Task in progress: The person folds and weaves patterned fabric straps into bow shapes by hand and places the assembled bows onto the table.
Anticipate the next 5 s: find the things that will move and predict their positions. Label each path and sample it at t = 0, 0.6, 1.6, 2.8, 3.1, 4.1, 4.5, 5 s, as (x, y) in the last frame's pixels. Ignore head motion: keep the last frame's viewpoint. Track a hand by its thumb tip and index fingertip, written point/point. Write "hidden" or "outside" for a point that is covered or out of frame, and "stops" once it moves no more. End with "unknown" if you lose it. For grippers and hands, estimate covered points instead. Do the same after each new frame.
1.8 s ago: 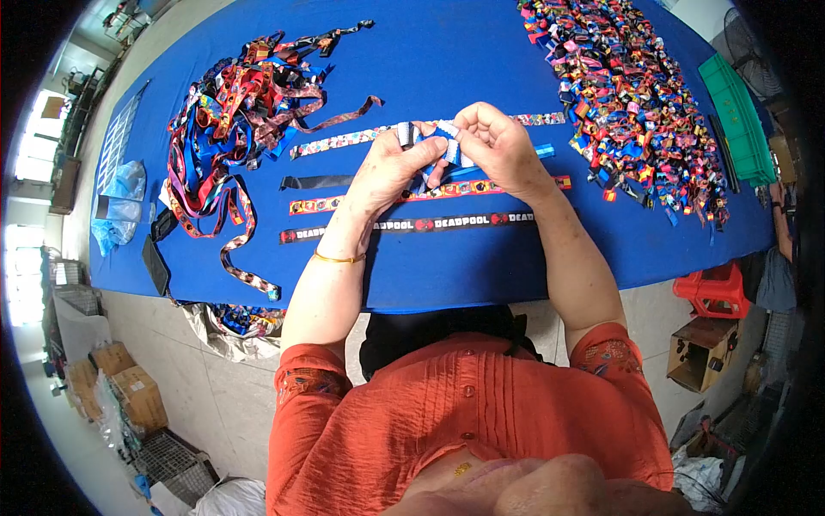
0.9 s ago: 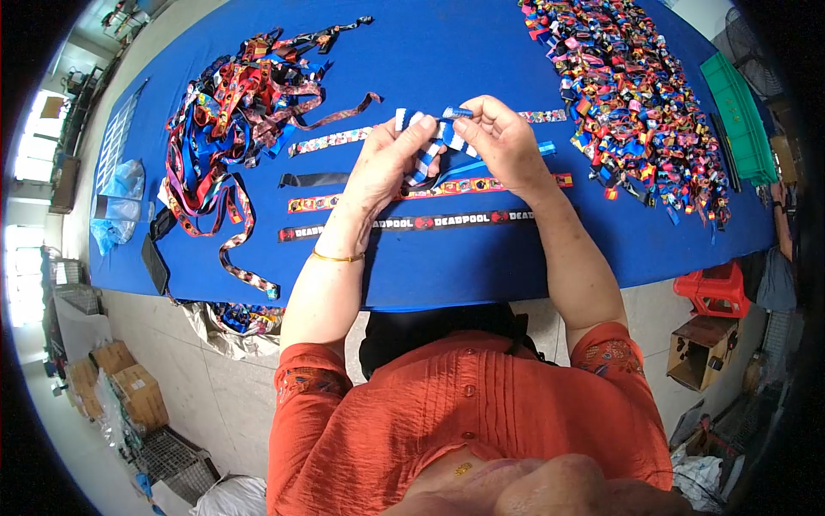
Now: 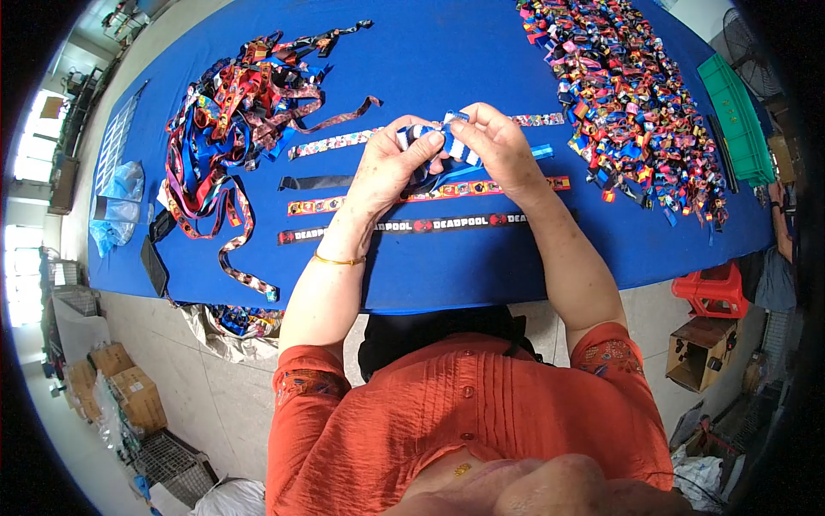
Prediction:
blue and white striped strap bow: (443, 134) (448, 138) (448, 131) (457, 149) (456, 147) (450, 127) stops
left hand: (439, 135)/(443, 135) (442, 144)/(438, 139) (433, 136)/(441, 136) (450, 150)/(436, 156) (450, 157)/(433, 160) (437, 135)/(436, 136) (436, 138)/(442, 136) (445, 143)/(449, 140)
right hand: (454, 121)/(452, 130) (462, 118)/(457, 126) (493, 100)/(483, 99) (461, 128)/(461, 134) (462, 123)/(463, 130) (454, 133)/(462, 123) (456, 130)/(463, 118) (458, 129)/(467, 117)

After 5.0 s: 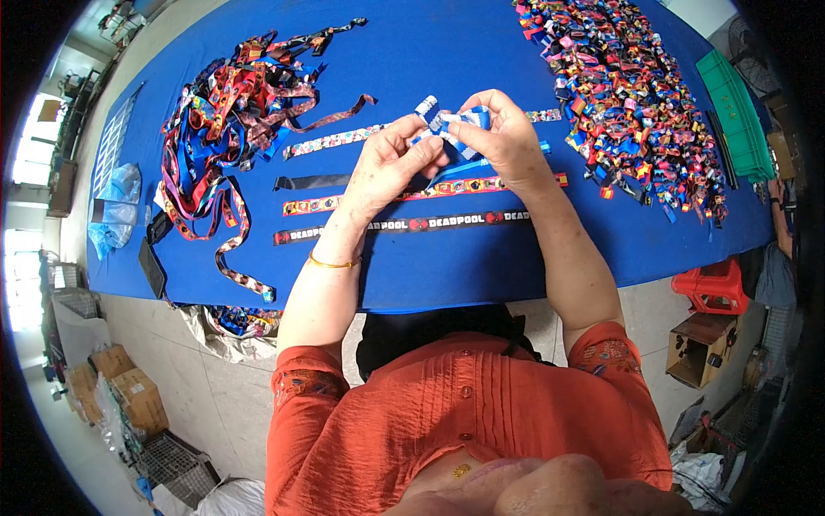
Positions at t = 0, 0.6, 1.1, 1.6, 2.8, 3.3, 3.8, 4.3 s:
left hand: (439, 141)/(444, 138) (425, 125)/(427, 127) (445, 139)/(432, 147) (442, 140)/(440, 145) (422, 123)/(415, 129) (423, 124)/(416, 130) (424, 123)/(427, 133) (413, 121)/(430, 122)
right hand: (452, 126)/(462, 114) (449, 123)/(449, 123) (447, 126)/(444, 130) (450, 118)/(446, 122) (458, 117)/(448, 105) (460, 116)/(447, 93) (464, 106)/(450, 113) (457, 112)/(446, 116)

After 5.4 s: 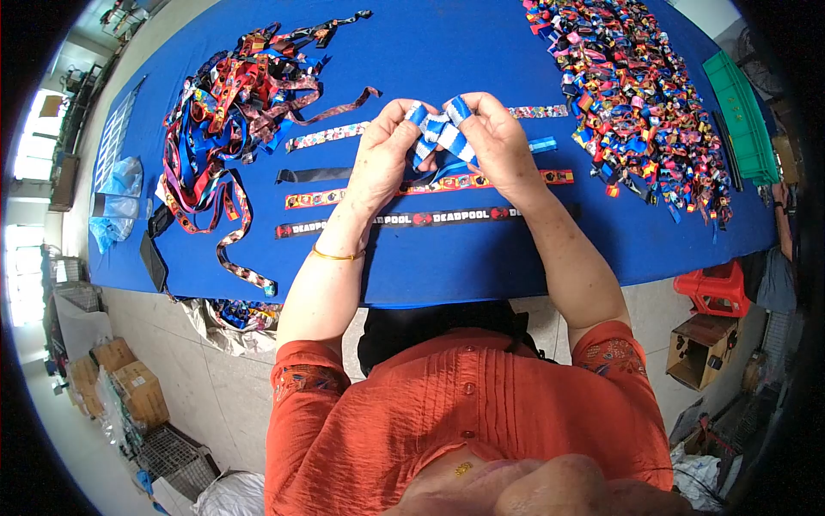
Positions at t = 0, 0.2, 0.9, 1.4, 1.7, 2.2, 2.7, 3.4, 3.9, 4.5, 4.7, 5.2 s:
blue and white striped strap bow: (438, 128) (437, 128) (439, 123) (443, 124) (443, 122) (437, 124) (444, 127) (438, 124) (440, 125) (439, 116) (428, 111) (436, 118)
left hand: (418, 115)/(434, 114) (419, 114)/(432, 117) (412, 104)/(437, 126) (411, 104)/(444, 126) (410, 104)/(440, 133) (407, 104)/(442, 125) (417, 115)/(457, 110) (401, 103)/(437, 129) (407, 108)/(451, 119) (436, 125)/(446, 140) (426, 117)/(433, 118) (440, 125)/(442, 125)
right hand: (458, 113)/(447, 106) (455, 118)/(448, 105) (469, 105)/(444, 109) (473, 106)/(445, 109) (474, 103)/(444, 107) (468, 104)/(436, 111) (475, 107)/(439, 112) (470, 103)/(435, 106) (474, 105)/(439, 110) (472, 101)/(439, 108) (465, 110)/(443, 113) (459, 109)/(455, 111)

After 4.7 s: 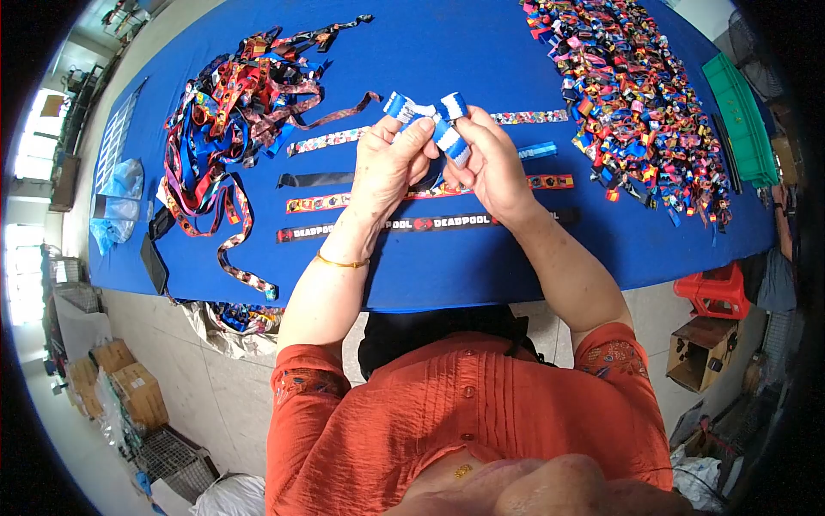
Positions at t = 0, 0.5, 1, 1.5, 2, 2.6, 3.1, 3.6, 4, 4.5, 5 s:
blue and white striped strap bow: (429, 116) (438, 123) (437, 124) (449, 119) (444, 120) (418, 114) (434, 127) (435, 130) (441, 126) (447, 123) (435, 123)
left hand: (427, 123)/(435, 124) (442, 131)/(443, 131) (445, 138)/(443, 131) (436, 130)/(450, 141) (416, 122)/(440, 130) (415, 115)/(420, 122) (432, 129)/(432, 130) (439, 136)/(438, 132) (450, 146)/(446, 129) (451, 161)/(448, 139) (439, 131)/(442, 135)
right hand: (466, 115)/(444, 119) (460, 115)/(456, 117) (455, 122)/(455, 122) (465, 108)/(464, 110) (459, 114)/(464, 114) (437, 142)/(444, 150) (442, 133)/(449, 133) (446, 135)/(450, 140) (455, 122)/(454, 131) (461, 115)/(461, 121) (451, 122)/(451, 131)

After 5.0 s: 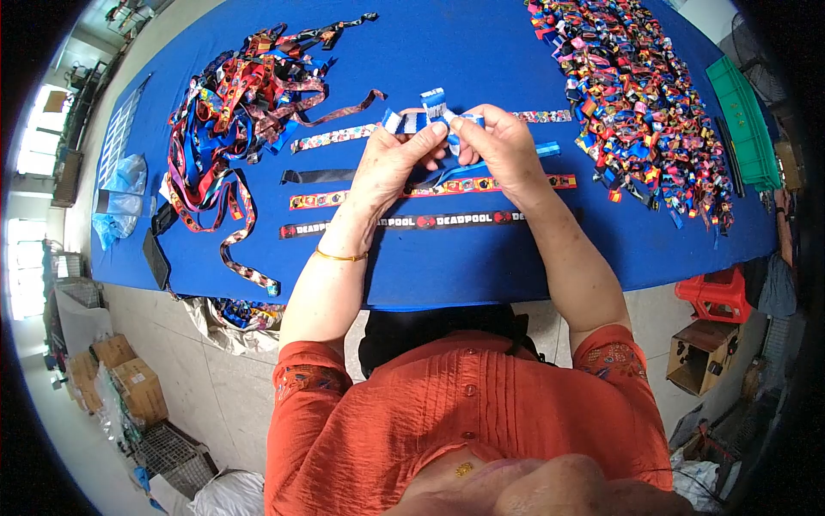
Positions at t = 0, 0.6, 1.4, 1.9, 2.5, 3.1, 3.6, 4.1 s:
left hand: (443, 129)/(445, 133) (443, 133)/(444, 132) (446, 137)/(442, 136) (441, 131)/(436, 136) (455, 139)/(449, 134) (464, 158)/(454, 124) (467, 165)/(460, 119) (445, 128)/(453, 128)
right hand: (455, 121)/(455, 130) (454, 120)/(453, 125) (449, 129)/(451, 129) (449, 127)/(450, 128) (454, 126)/(464, 123) (457, 124)/(466, 122) stops

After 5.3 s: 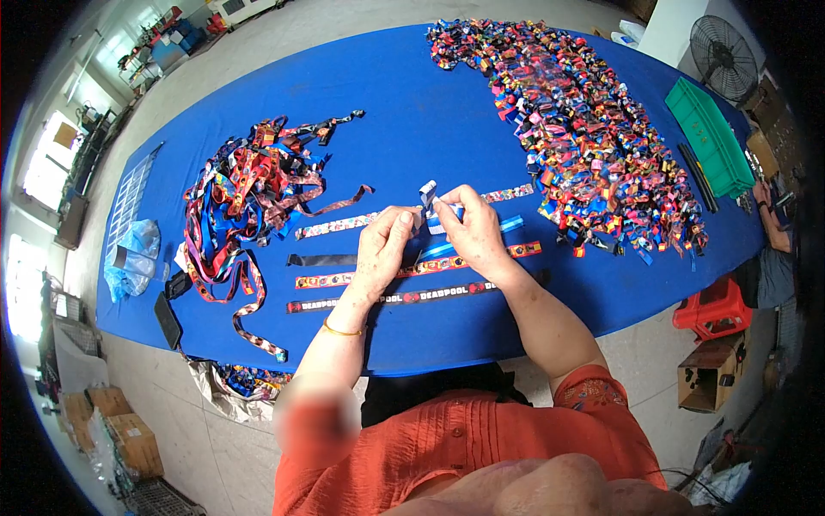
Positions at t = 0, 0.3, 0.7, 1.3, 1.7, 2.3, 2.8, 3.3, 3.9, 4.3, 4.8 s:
blue and white striped strap bow: (429, 206) (427, 208) (419, 215) (414, 214) (410, 211) (400, 204) (410, 209) (409, 214) (423, 220) stops
left hand: (409, 216)/(420, 216) (412, 216)/(413, 210) (421, 221)/(413, 222) (416, 220)/(415, 215) (405, 213)/(406, 210) (397, 207)/(398, 199) (408, 214)/(410, 209) (411, 216)/(410, 219) (429, 227)/(426, 228) (430, 230)/(426, 231) (424, 226)/(422, 227)
right hand: (437, 206)/(446, 206) (435, 209)/(444, 207) (430, 214)/(436, 210) (426, 219)/(434, 213) (419, 226)/(434, 230) (425, 224)/(429, 217) (430, 210)/(433, 212) (421, 228)/(430, 228) (427, 217)/(430, 213) (429, 214)/(432, 212) (437, 202)/(437, 204)

